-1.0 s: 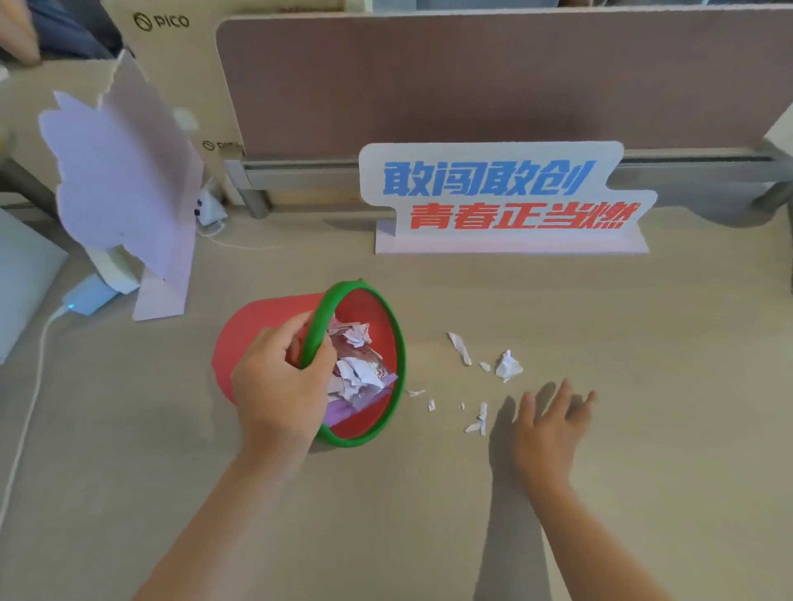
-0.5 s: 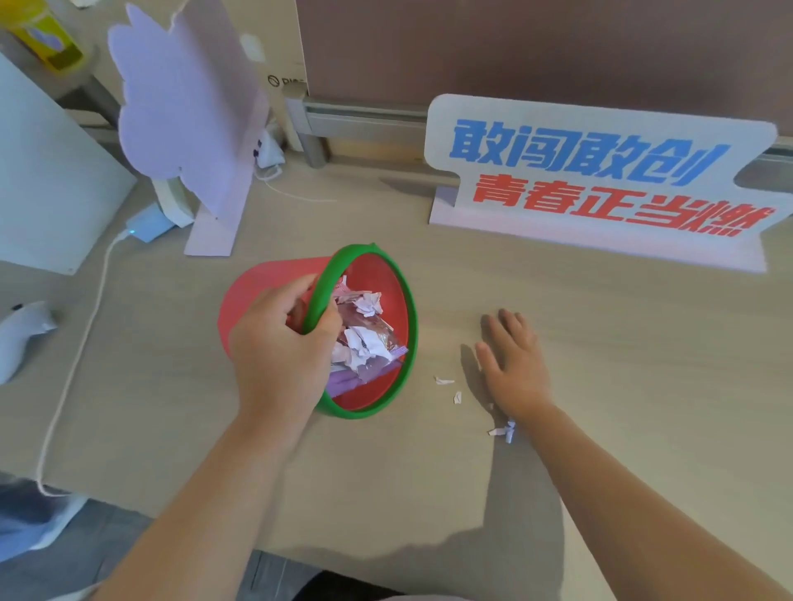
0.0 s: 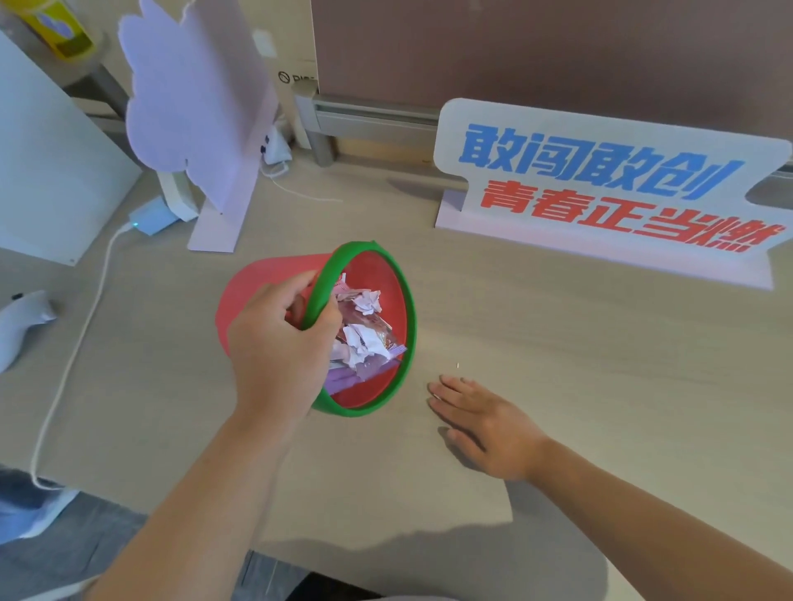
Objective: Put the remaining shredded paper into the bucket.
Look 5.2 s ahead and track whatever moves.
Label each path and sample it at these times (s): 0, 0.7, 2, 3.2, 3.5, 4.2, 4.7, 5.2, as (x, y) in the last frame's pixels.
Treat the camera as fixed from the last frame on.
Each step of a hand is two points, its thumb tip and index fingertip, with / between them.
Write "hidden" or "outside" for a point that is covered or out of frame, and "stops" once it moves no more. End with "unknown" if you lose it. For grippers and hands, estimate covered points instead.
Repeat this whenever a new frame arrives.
red bucket with green rim: (331, 327) (310, 336) (328, 383) (333, 387) (331, 385) (336, 377) (325, 376) (308, 383)
white shredded paper scraps: (483, 410) (469, 400) hidden hidden hidden hidden hidden hidden
left hand: (326, 302)/(334, 284) (304, 306)/(309, 282) (317, 325)/(320, 302) (296, 343)/(299, 310) (288, 339)/(291, 312) (282, 332)/(283, 309) (281, 329)/(281, 319) (277, 323)/(271, 322)
right hand: (446, 420)/(434, 399) (449, 398)/(477, 393) (330, 307)/(344, 333) (484, 404)/(486, 411) (487, 392)/(487, 403) (463, 368)/(456, 367) (471, 344)/(464, 355) (350, 345)/(340, 345)

